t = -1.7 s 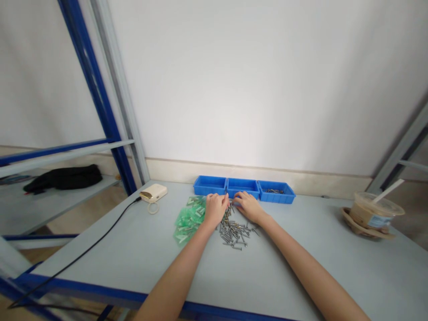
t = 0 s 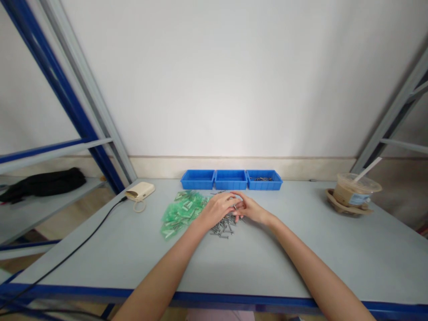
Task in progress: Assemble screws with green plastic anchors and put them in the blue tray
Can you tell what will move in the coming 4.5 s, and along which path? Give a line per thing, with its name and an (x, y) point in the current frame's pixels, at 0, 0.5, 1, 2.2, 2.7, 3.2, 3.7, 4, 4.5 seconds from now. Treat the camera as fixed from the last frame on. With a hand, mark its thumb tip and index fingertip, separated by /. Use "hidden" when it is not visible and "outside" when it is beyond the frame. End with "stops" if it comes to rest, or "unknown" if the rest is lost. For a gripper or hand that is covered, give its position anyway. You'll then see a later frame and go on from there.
metal screw: (237, 208) (236, 204) (235, 202) (234, 200) (232, 201) (234, 202) (251, 175) hidden hidden
left hand: (235, 208)/(238, 205) (231, 204)/(228, 207) (235, 205)/(234, 204) (235, 203)/(229, 204) (235, 204)/(229, 205) (232, 202)/(229, 206) (219, 189)/(218, 202) (219, 189)/(217, 202) (231, 208)/(229, 204)
right hand: (233, 213)/(230, 194) (241, 206)/(239, 207) (240, 202)/(236, 204) (237, 202)/(236, 203) (237, 201)/(235, 202) (236, 202)/(233, 200) (253, 176)/(254, 178) (244, 191)/(243, 186) (233, 202)/(232, 204)

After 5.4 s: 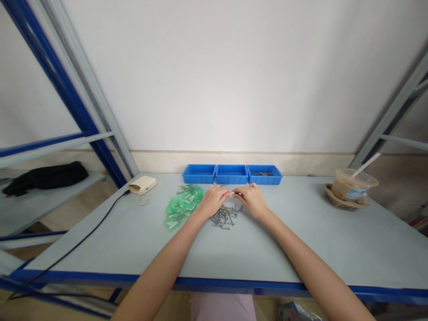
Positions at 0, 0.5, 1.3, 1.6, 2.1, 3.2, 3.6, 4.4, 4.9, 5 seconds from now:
left hand: (232, 193)/(228, 200) (233, 193)/(229, 200) (232, 194)/(228, 203) (232, 194)/(229, 200) (233, 193)/(229, 203) (232, 193)/(227, 204) (232, 193)/(228, 203) (215, 180)/(214, 192) (226, 196)/(226, 191) (226, 196)/(226, 193)

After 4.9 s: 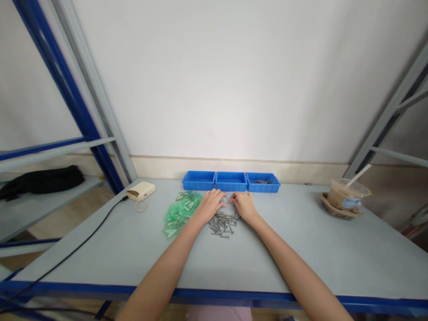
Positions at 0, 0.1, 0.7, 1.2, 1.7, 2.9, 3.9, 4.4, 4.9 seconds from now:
left hand: (226, 204)/(226, 198) (226, 203)/(226, 201) (227, 199)/(226, 200) (227, 198)/(226, 203) (227, 197)/(225, 203) (227, 199)/(227, 205) (217, 192)/(214, 193) (223, 199)/(221, 196) (229, 202)/(228, 203)
right hand: (232, 200)/(231, 202) (231, 199)/(230, 202) (231, 198)/(229, 200) (229, 198)/(228, 198) (229, 199)/(228, 199) (230, 199)/(229, 201) (229, 193)/(225, 192) (235, 199)/(233, 200) (233, 202)/(231, 201)

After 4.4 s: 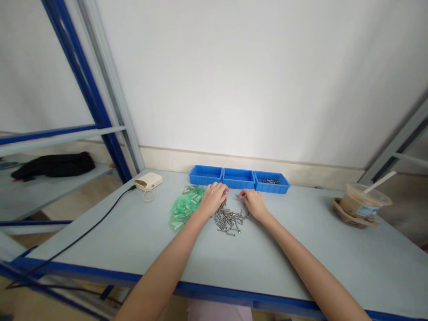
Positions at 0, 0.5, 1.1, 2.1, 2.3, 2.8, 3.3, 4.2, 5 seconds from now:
left hand: (230, 195)/(228, 193) (237, 198)/(235, 200) (236, 197)/(235, 203) (239, 198)/(238, 204) (239, 198)/(236, 207) (239, 198)/(234, 210) (234, 193)/(230, 201) (241, 200)/(240, 202) (243, 199)/(240, 204)

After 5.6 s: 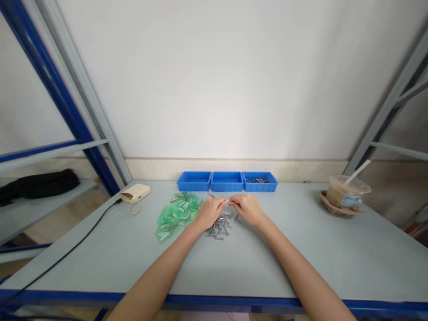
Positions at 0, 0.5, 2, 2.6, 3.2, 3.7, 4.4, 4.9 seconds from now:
metal screw: (227, 202) (228, 200) (251, 178) hidden hidden hidden hidden hidden
left hand: (228, 201)/(224, 211) (227, 200)/(223, 209) (213, 190)/(212, 198) (205, 193)/(209, 195) (211, 197)/(213, 200) (212, 197)/(215, 195) (219, 203)/(220, 200) (221, 199)/(220, 207)
right hand: (230, 203)/(227, 203) (230, 201)/(227, 195) (253, 181)/(250, 181) (214, 205)/(215, 203) (226, 204)/(225, 201) (223, 200)/(223, 201) (224, 200)/(223, 201) (223, 198)/(219, 197)

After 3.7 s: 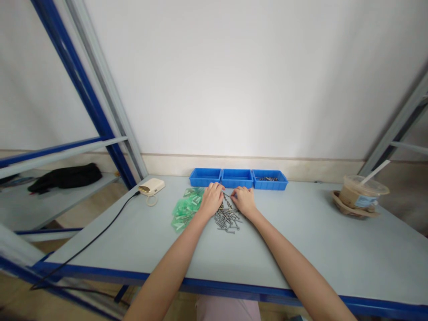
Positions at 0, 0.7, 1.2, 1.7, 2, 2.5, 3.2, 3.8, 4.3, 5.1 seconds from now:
metal screw: (229, 196) (231, 197) (232, 192) (232, 194) (231, 194) (232, 194) (232, 196) (231, 198) (268, 172) hidden
left hand: (223, 193)/(225, 191) (230, 198)/(231, 195) (232, 194)/(231, 202) (233, 193)/(232, 201) (232, 192)/(232, 199) (231, 192)/(227, 203) (235, 194)/(230, 201) (228, 190)/(225, 202) (219, 182)/(220, 197) (224, 187)/(223, 202)
right hand: (233, 196)/(233, 197) (234, 196)/(233, 197) (234, 194)/(230, 193) (237, 195)/(235, 198) (233, 196)/(232, 194) (232, 197)/(233, 197) (233, 198)/(234, 200) (233, 198)/(232, 199) (269, 173)/(266, 172) (236, 201)/(236, 202)

